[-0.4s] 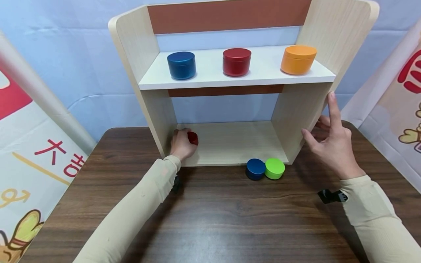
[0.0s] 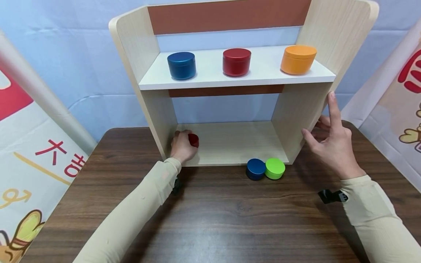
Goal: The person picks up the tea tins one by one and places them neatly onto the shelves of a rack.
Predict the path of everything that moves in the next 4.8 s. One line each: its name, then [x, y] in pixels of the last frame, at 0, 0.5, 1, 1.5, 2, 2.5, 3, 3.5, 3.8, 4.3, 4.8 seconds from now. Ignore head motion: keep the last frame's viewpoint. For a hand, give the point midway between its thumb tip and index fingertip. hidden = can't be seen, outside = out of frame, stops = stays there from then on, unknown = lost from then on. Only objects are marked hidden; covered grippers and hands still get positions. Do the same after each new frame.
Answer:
small blue tea tin: [256, 169] [256, 169] [256, 169] [256, 169] [256, 169] [256, 169] [257, 168] [258, 168] [257, 166] [247, 147] [233, 142]
left hand: [199, 138] [199, 139] [200, 135] [223, 139] [248, 158] [259, 166] [263, 169] [263, 167] [262, 165] [254, 147] [239, 141]

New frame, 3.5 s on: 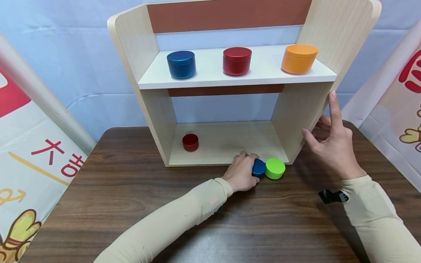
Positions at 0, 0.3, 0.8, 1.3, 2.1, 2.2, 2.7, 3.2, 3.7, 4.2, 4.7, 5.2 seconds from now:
small blue tea tin: [258, 168] [257, 166] [247, 147] [233, 142] [229, 142] stops
left hand: [263, 168] [262, 165] [254, 147] [239, 141] [234, 141] [234, 142] [234, 142] [240, 139] [265, 154] [280, 169] stops

